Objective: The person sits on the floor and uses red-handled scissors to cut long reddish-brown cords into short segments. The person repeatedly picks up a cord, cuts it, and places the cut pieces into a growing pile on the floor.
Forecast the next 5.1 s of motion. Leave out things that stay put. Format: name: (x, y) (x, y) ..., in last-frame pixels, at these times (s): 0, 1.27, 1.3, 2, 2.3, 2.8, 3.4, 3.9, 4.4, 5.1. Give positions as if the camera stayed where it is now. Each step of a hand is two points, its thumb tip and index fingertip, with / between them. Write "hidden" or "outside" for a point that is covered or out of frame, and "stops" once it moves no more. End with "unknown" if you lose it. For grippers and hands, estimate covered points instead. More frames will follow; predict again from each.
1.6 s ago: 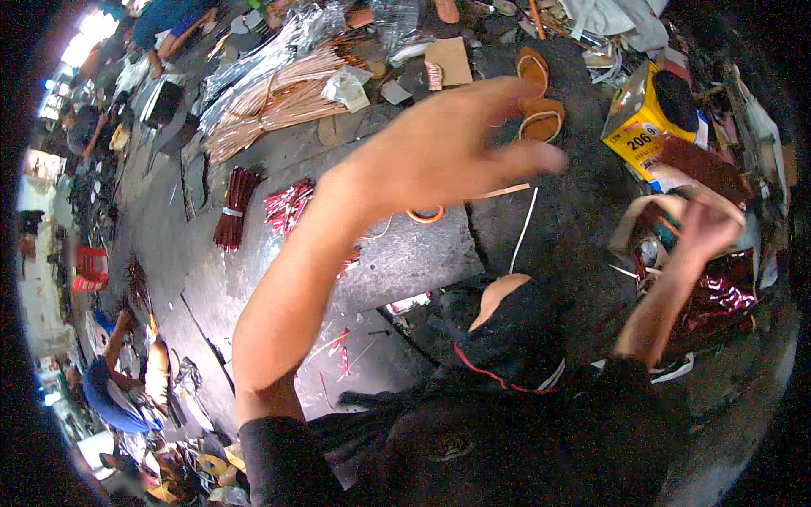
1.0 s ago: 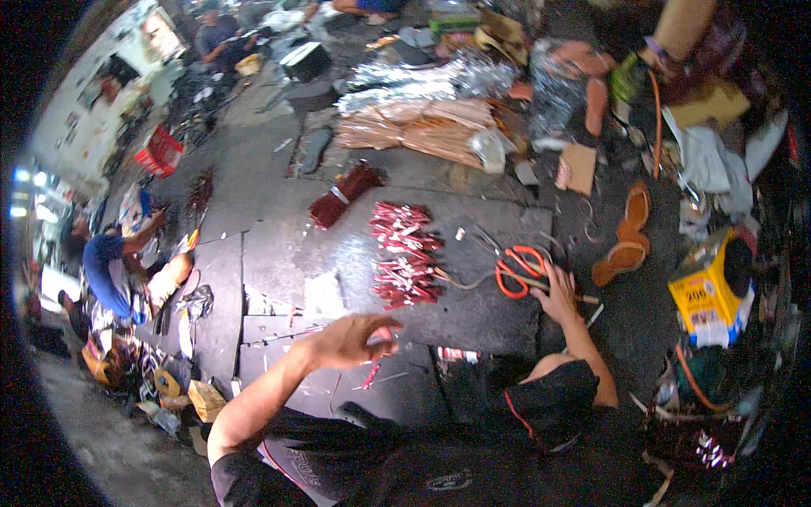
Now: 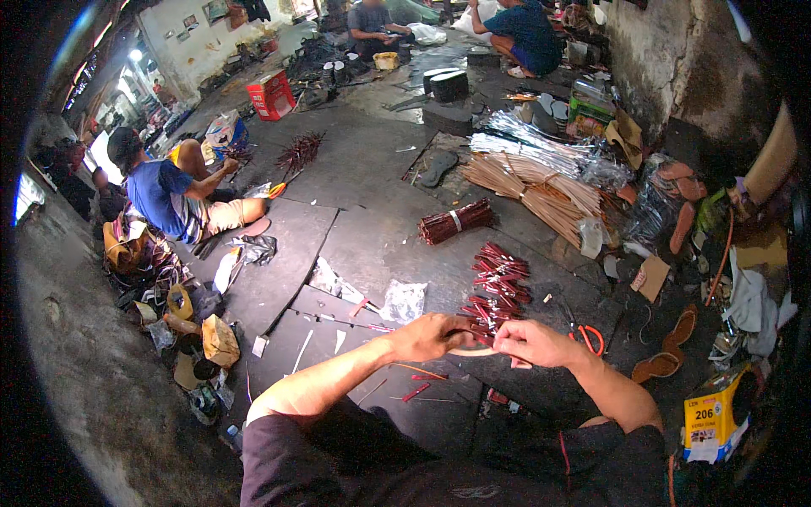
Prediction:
long reddish-brown cord: (479, 351) (483, 353) (483, 353) (477, 354) (477, 357) (476, 352) (471, 348) (493, 306) (475, 292) (456, 251)
long reddish-brown cord: (479, 354) (485, 356) (485, 356) (485, 370) (478, 371) (476, 367) (478, 359) (526, 301) (480, 319) (482, 245)
left hand: (470, 340)/(472, 333) (471, 355)/(466, 355) (470, 355)/(466, 355) (471, 360)/(466, 358) (469, 362)/(465, 360) (466, 359)/(463, 358) (459, 357)/(454, 355) (413, 327)/(418, 319) (476, 284)/(485, 293) (384, 271)/(378, 274)
right hand: (499, 346)/(496, 349) (498, 356)/(496, 356) (497, 356)/(495, 356) (494, 356)/(491, 356) (490, 365)/(484, 367) (489, 373)/(483, 374) (493, 353)/(492, 353) (586, 303)/(580, 310) (499, 293)/(499, 285) (549, 236)/(547, 240)

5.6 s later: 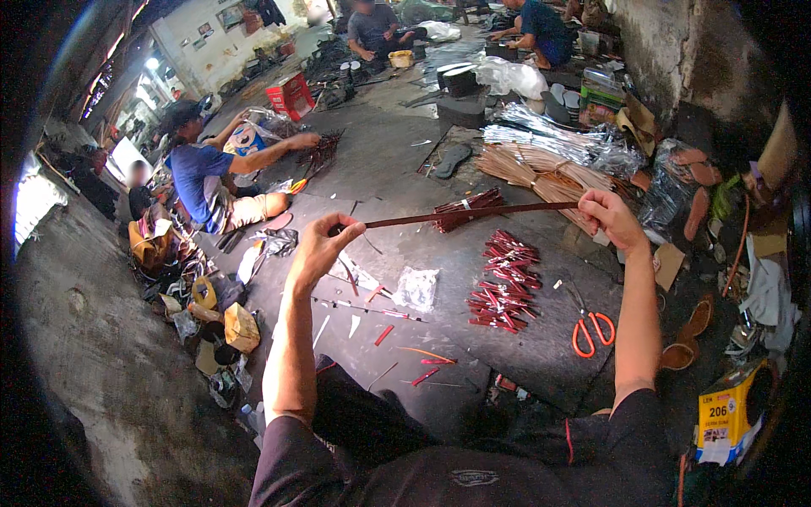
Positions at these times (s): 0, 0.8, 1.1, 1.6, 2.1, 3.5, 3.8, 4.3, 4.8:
long reddish-brown cord: (444, 215) (377, 225) (437, 279) (442, 234) (451, 217) (396, 216) (375, 210) (373, 218) (356, 215)
long reddish-brown cord: (488, 210) (555, 284) (508, 336) stops
left hand: (363, 228)/(356, 232) (376, 233)/(382, 220) (422, 281)/(434, 261) (355, 245)/(352, 249) (327, 232)/(323, 238) (394, 216)/(383, 185) (371, 212)/(359, 181) (374, 224)/(358, 184) (367, 229)/(341, 182)
right hand: (583, 205)/(581, 210) (630, 250)/(615, 244) (451, 273)/(446, 254) (526, 231)/(524, 234) (563, 204)/(558, 209) (578, 341)/(591, 320) (578, 348)/(590, 326) (589, 340)/(604, 312) (605, 309)/(618, 312)

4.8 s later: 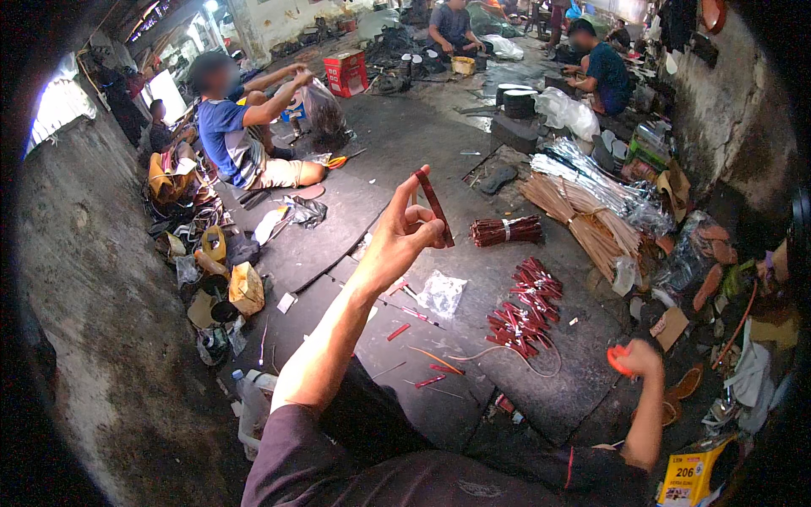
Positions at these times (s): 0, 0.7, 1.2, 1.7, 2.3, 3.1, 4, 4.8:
red-handled scissors: (620, 355) (477, 301) (477, 302) (489, 301) (492, 298) (493, 298) (496, 297) (521, 280)
long reddish-brown cord: (435, 209) (432, 220) (441, 224) (451, 225) (454, 230) (455, 231) (462, 243) (452, 259)
left hand: (445, 227)/(425, 172) (439, 243)/(428, 183) (447, 251)/(437, 188) (456, 247)/(448, 187) (460, 246)/(453, 194) (456, 236)/(447, 191) (465, 250)/(454, 192) (434, 207)/(428, 186)
right hand: (612, 355)/(622, 360) (485, 331)/(444, 314) (463, 344)/(455, 314) (463, 341)/(465, 316) (466, 331)/(467, 320) (462, 335)/(472, 316) (465, 331)/(476, 315) (482, 310)/(492, 299)

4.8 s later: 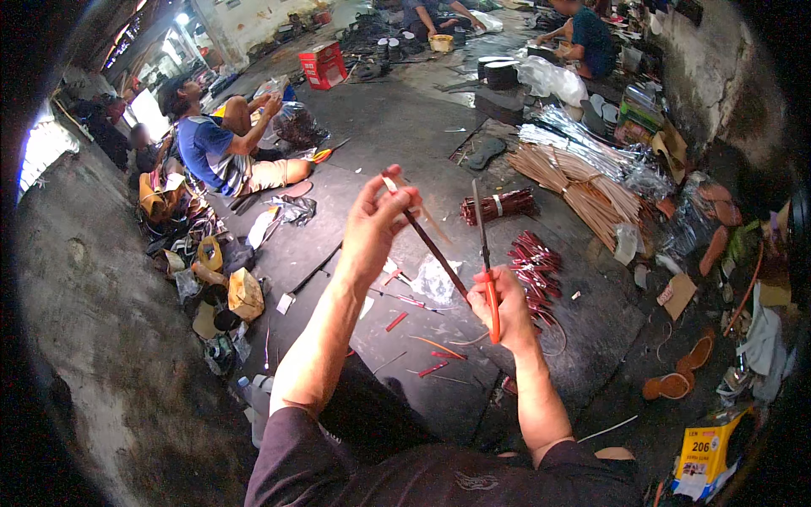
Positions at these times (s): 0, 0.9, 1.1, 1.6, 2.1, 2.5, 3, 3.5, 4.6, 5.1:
red-handled scissors: (488, 273) (492, 301) (497, 294) (506, 257) (502, 270) (500, 270) (475, 288) (457, 297) (463, 296) (464, 297)
long reddish-brown cord: (431, 247) (420, 239) (412, 240) (460, 279) (452, 245) (439, 239) (436, 241) (426, 235) stops
left hand: (404, 196)/(397, 173) (375, 183)/(381, 174) (354, 177)/(359, 174) (446, 264)/(441, 281) (432, 210)/(438, 198) (411, 199)/(420, 184) (429, 226)/(423, 185) (424, 233)/(416, 183) (425, 230)/(419, 182) (430, 230)/(425, 185)
right hand: (470, 297)/(480, 284) (486, 318)/(492, 308) (490, 312)/(493, 304) (485, 275)/(492, 267) (476, 292)/(488, 277) (472, 293)/(487, 277) (463, 311)/(465, 292) (455, 335)/(458, 308) (452, 324)/(457, 303) (452, 332)/(462, 306)

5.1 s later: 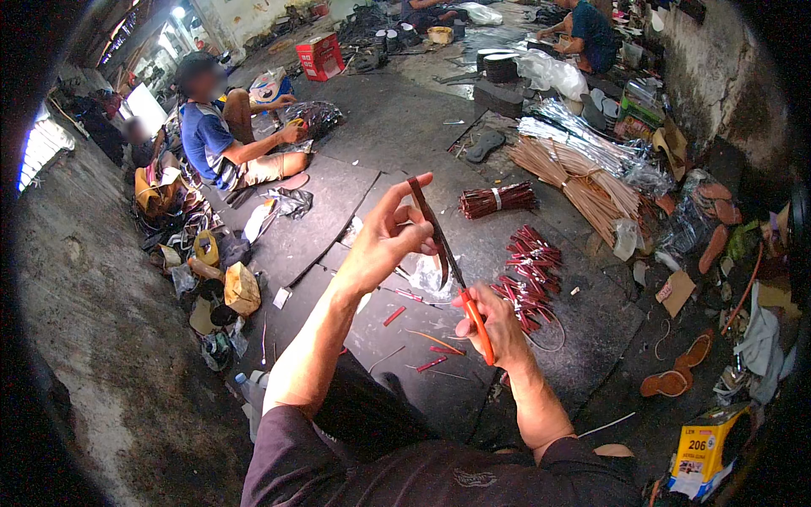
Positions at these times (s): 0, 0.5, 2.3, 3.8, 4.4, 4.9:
red-handled scissors: (465, 294) (467, 293) (465, 303) (468, 294) (508, 258) (584, 318)
long reddish-brown cord: (430, 226) (434, 228) (440, 240) (434, 221) (430, 241) (431, 223)
left hand: (430, 225)/(425, 178) (440, 231)/(425, 176) (442, 249)/(436, 188) (436, 224)/(425, 174) (414, 206)/(422, 194) (426, 204)/(433, 201)
right hand: (452, 330)/(462, 302) (447, 329)/(464, 297) (465, 334)/(460, 314) (451, 333)/(468, 305) (503, 272)/(504, 265) (585, 301)/(596, 300)

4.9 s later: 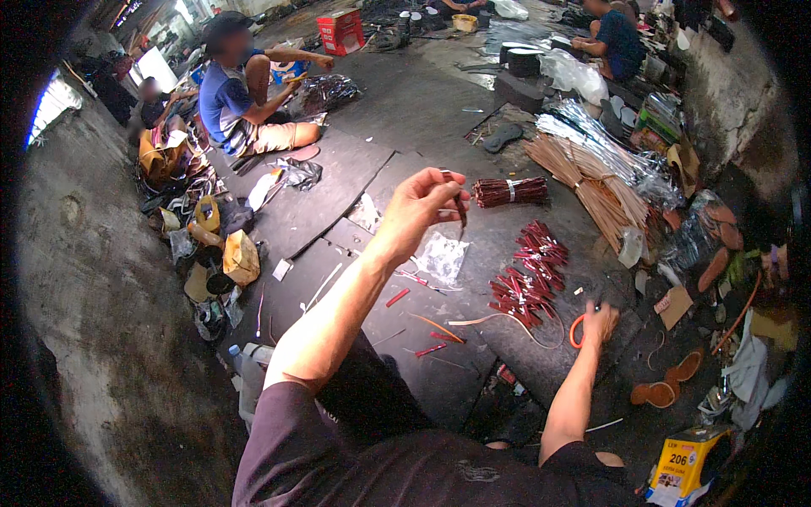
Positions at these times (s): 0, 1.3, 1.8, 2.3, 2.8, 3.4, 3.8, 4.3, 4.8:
long reddish-brown cord: (457, 205) (528, 230) (642, 290) (591, 303) (574, 278) (517, 272) (510, 284) (522, 290) (517, 281)
short reddish-brown strip with metal ornament: hidden hidden (496, 289) (557, 239) (513, 226) (463, 215) (460, 204) (490, 218) (488, 229)
left hand: (456, 185)/(461, 183) (425, 215)/(423, 218) (503, 305)/(496, 294) (547, 224)/(542, 227) (494, 209)/(492, 205) (466, 216)/(466, 209) (447, 194)/(458, 193) (476, 211)/(496, 207) (491, 231)/(498, 218)
right hand: (588, 304)/(598, 304) (627, 258)/(625, 260) (649, 281)/(641, 286) (572, 261)/(566, 260) (546, 233)/(539, 233) (490, 239)/(499, 230) (519, 278)/(513, 275) (521, 235)/(521, 226) (510, 241)/(513, 229)

